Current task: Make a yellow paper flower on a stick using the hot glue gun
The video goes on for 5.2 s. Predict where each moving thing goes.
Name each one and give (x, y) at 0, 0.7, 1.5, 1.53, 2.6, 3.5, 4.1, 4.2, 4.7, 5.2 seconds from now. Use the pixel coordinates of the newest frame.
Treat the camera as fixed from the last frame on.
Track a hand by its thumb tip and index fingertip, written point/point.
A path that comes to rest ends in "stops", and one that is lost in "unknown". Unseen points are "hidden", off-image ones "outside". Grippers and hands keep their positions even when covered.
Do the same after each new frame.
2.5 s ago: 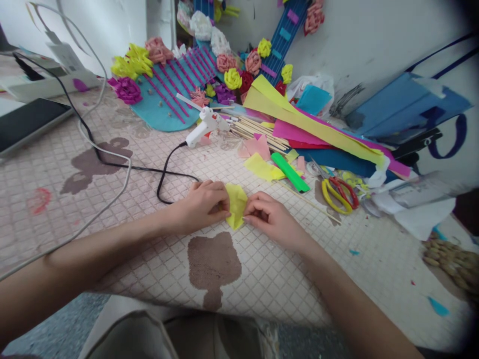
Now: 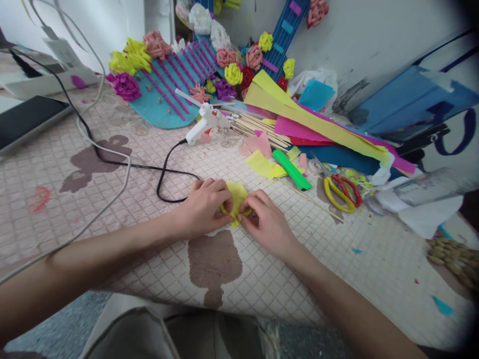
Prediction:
small yellow crepe paper piece: (236, 200) (236, 201) (236, 201) (236, 201) (237, 203) (237, 210) (238, 222) (238, 223) (234, 222) (233, 223)
left hand: (232, 216)/(227, 212) (233, 219)/(228, 211) (231, 218)/(227, 212) (229, 216)/(227, 212) (234, 222)/(232, 208) (226, 197)/(231, 194) (234, 208)/(237, 206) (234, 207)/(236, 209) stops
right hand: (242, 217)/(242, 215) (242, 221)/(242, 217) (238, 222)/(242, 217) (238, 222)/(242, 217) (244, 217)/(243, 214) (253, 194)/(250, 188) (252, 203)/(246, 197) (253, 202)/(247, 198) (251, 208)/(246, 200) (248, 203)/(246, 202)

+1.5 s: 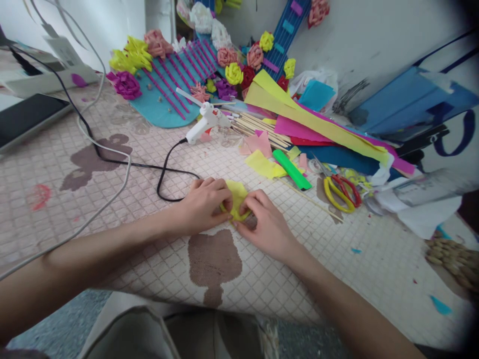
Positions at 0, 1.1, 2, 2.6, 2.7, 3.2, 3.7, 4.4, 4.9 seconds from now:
small yellow crepe paper piece: (237, 200) (237, 203) (237, 209) (238, 221) (238, 222) (234, 222) (233, 222) (236, 218) (249, 203)
left hand: (229, 215)/(227, 211) (234, 221)/(232, 208) (226, 196)/(231, 193) (234, 208)/(238, 206) (234, 206)/(236, 209) (234, 206)/(236, 210) (232, 206)/(234, 211) (230, 198)/(238, 198) (238, 223)/(238, 210)
right hand: (238, 222)/(242, 217) (244, 216)/(243, 214) (253, 193)/(250, 187) (252, 203)/(246, 197) (253, 202)/(247, 197) (251, 208)/(246, 199) (248, 203)/(246, 201) (254, 204)/(252, 195) (264, 193)/(263, 191)

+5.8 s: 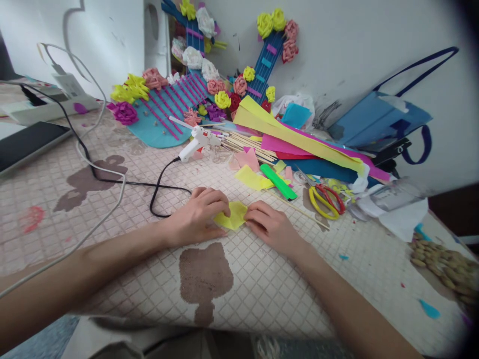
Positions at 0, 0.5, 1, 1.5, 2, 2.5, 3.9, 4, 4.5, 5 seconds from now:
small yellow crepe paper piece: (234, 216) (232, 213) (232, 212) (232, 212) (233, 212) (232, 213) (232, 215) (231, 216) (235, 199) (225, 197)
left hand: (225, 231)/(227, 219) (221, 223)/(220, 220) (222, 220)/(220, 220) (220, 218)/(218, 220) (220, 216)/(218, 219) (221, 216)/(224, 216) (219, 208)/(221, 207) (220, 208)/(221, 208) (225, 205)/(221, 204) (232, 221)/(228, 213)
right hand: (249, 223)/(243, 223) (248, 224)/(245, 224) (247, 220)/(246, 223) (245, 218)/(246, 221) (245, 219)/(246, 221) (247, 220)/(241, 219) (247, 212)/(247, 208) (247, 214)/(247, 212) (247, 210)/(246, 210) (245, 217)/(236, 216)

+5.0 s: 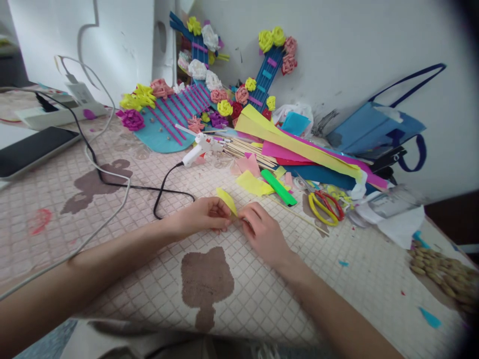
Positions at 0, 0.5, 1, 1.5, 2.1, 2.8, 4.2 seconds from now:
small yellow crepe paper piece: (228, 201) (226, 202) (229, 209) stops
left hand: (234, 225)/(230, 217) (229, 225)/(229, 222) (214, 208)/(219, 204) (217, 214)/(219, 214) (218, 214)/(218, 217) (217, 211)/(216, 215) (217, 211)/(221, 211)

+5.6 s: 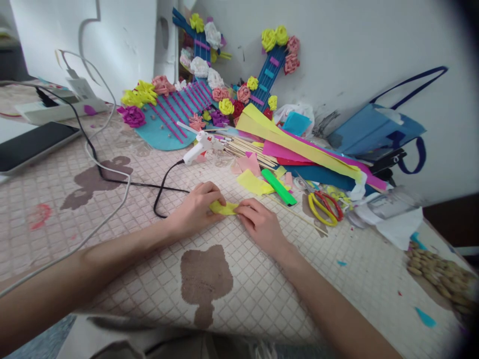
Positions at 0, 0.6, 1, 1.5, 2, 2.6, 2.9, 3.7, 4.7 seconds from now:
left hand: (222, 214)/(225, 208) (220, 201)/(218, 205) (218, 200)/(219, 201) (229, 207)/(225, 191) (227, 207)/(224, 208) (228, 204)/(223, 207) (228, 204)/(223, 206) (230, 210)/(228, 211) (227, 201)/(224, 205)
right hand: (240, 215)/(233, 215) (242, 205)/(242, 210) (242, 206)/(243, 207) (245, 206)/(244, 207) (231, 217)/(233, 208) (234, 213)/(235, 207) (235, 208)/(236, 210) (231, 211)/(231, 213) (239, 210)/(239, 212)

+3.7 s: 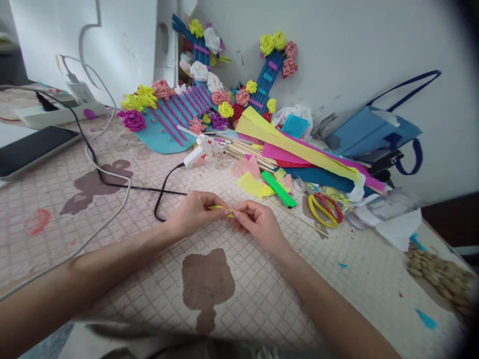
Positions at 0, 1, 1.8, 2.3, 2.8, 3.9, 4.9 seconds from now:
small yellow crepe paper piece: (227, 211) (231, 211) (288, 175) hidden hidden (271, 190) (271, 190)
small yellow crepe paper piece: (251, 184) (251, 184) (251, 184) (251, 184) (251, 184) (232, 207) (231, 213)
green utility knife: (278, 189) (278, 189) (284, 194) (299, 180) (278, 188) stops
left hand: (232, 213)/(230, 214) (229, 205)/(225, 208) (274, 176)/(271, 180) unknown
right hand: (232, 214)/(233, 216) (240, 213)/(240, 216) (285, 201)/(290, 192) (308, 189)/(315, 185) (284, 200)/(287, 194) (247, 225)/(240, 217) (241, 225)/(241, 227)

